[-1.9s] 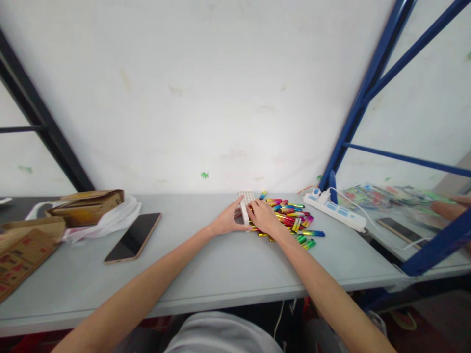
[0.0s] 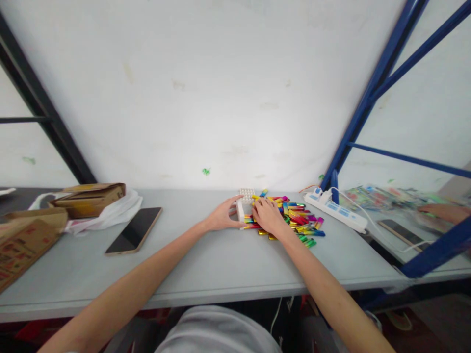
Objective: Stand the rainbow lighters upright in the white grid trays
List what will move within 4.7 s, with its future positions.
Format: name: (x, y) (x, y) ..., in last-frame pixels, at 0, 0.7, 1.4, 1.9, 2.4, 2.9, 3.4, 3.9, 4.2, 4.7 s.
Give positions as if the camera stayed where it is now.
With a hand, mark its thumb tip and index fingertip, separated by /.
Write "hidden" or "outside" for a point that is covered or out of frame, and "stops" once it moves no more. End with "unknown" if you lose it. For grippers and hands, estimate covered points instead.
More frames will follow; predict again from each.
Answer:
white grid tray: (241, 211) (239, 211) (234, 210) (220, 199) stops
white grid tray: (247, 194) (247, 194) (247, 194) (247, 194) (249, 194) (240, 196) (214, 236) (226, 223) stops
blue and gold lighter: hidden hidden hidden hidden hidden hidden hidden (256, 193) (247, 196) (246, 198)
left hand: (246, 227)/(246, 196) (245, 226)/(244, 198) (239, 222)/(238, 196) (220, 205)/(218, 197) (246, 206)/(246, 203) (234, 200)/(235, 202) (204, 253)/(201, 245) (219, 237)/(221, 217) (223, 233)/(224, 214) (222, 234)/(219, 216)
right hand: (253, 209)/(254, 207) (247, 216)/(247, 212) (245, 218)/(244, 213) (242, 216)/(243, 208) (259, 200)/(259, 200) (263, 191)/(264, 191) (263, 192)/(264, 189) (254, 187)/(251, 187) (245, 192)/(240, 193) (241, 196)/(246, 200)

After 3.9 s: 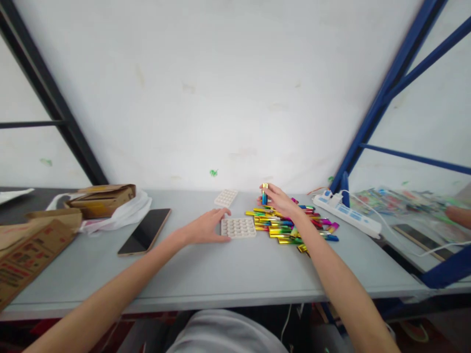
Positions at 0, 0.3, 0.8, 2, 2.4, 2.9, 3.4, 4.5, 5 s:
blue and gold lighter: (265, 195) (256, 198) (254, 200) (257, 203) (256, 204) (238, 211) (229, 210) stops
silver and gold lighter: hidden hidden hidden hidden hidden hidden hidden (269, 205) (252, 206)
right hand: (263, 188)/(260, 188) (254, 194)/(248, 194) (250, 198)/(254, 202) (250, 198)/(256, 210) (250, 200)/(255, 210) (236, 206)/(242, 216) (225, 211)/(229, 213) (265, 211)/(265, 210) (255, 200)/(255, 199)

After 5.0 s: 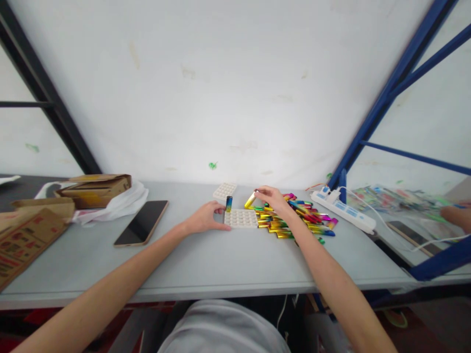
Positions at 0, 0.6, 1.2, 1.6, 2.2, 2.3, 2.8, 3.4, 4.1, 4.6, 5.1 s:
silver and gold lighter: (251, 200) (251, 197) (250, 200) (246, 199) (232, 208) stops
magenta and gold lighter: hidden hidden hidden hidden hidden hidden hidden (278, 204) (269, 195) (257, 197) (249, 196)
right hand: (255, 194)/(254, 193) (244, 192)/(244, 199) (243, 198)/(250, 207) (239, 198)/(245, 206) (231, 205)/(237, 213) (230, 207)/(234, 212) (235, 205)/(240, 208) (277, 211)/(274, 208) (263, 189)/(260, 190) (252, 197)/(251, 196) (247, 194)/(240, 198)

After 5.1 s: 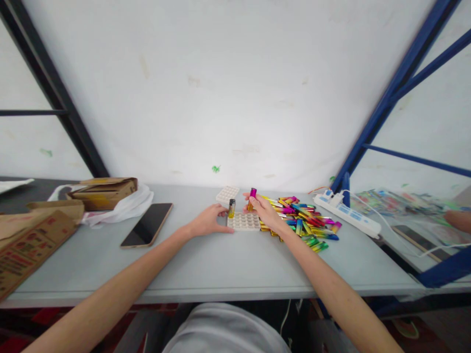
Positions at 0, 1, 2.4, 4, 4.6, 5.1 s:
magenta and gold lighter: (252, 199) (256, 203) (234, 213) stops
orange and gold lighter: hidden hidden hidden (274, 201) (270, 196) (258, 201)
right hand: (250, 197)/(243, 201) (249, 201)/(255, 211) (236, 210)/(240, 217) (276, 202)/(278, 204) (272, 185)/(272, 191) (257, 191)/(254, 202)

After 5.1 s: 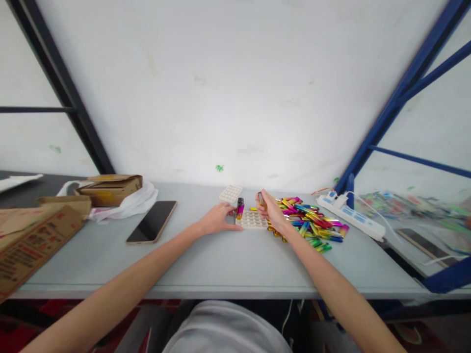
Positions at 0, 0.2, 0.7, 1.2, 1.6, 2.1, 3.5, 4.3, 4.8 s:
orange and gold lighter: (261, 200) (261, 204) (259, 205) (257, 205) (250, 214) (239, 216) stops
pink and gold lighter: hidden hidden hidden hidden hidden hidden (273, 198) (263, 204) (262, 205)
right hand: (260, 190)/(257, 201) (259, 192)/(263, 209) (257, 197)/(261, 210) (256, 194)/(251, 208) (244, 206)/(249, 211) (241, 213)/(242, 213) (269, 193)/(268, 200) (261, 192)/(265, 210) (259, 195)/(263, 211)

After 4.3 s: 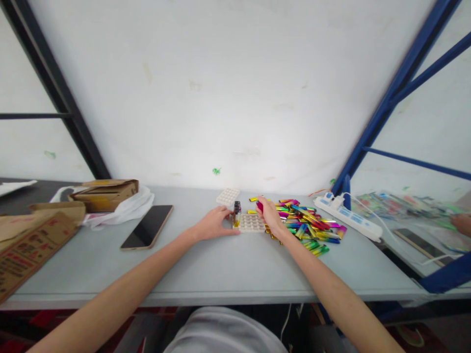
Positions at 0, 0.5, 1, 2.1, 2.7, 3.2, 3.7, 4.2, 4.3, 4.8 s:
pink and gold lighter: (260, 207) (259, 208) (249, 207) (236, 223) stops
green and gold lighter: hidden hidden hidden (267, 204) (266, 204) (265, 196) (264, 194) (265, 204) stops
right hand: (258, 195)/(262, 213) (256, 197)/(260, 214) (246, 206)/(245, 208) (275, 199)/(273, 195) (265, 202)/(259, 197) (264, 201)/(264, 197) (261, 194)/(259, 196) (258, 199)/(265, 210) (259, 199)/(265, 210) (255, 200)/(257, 208)

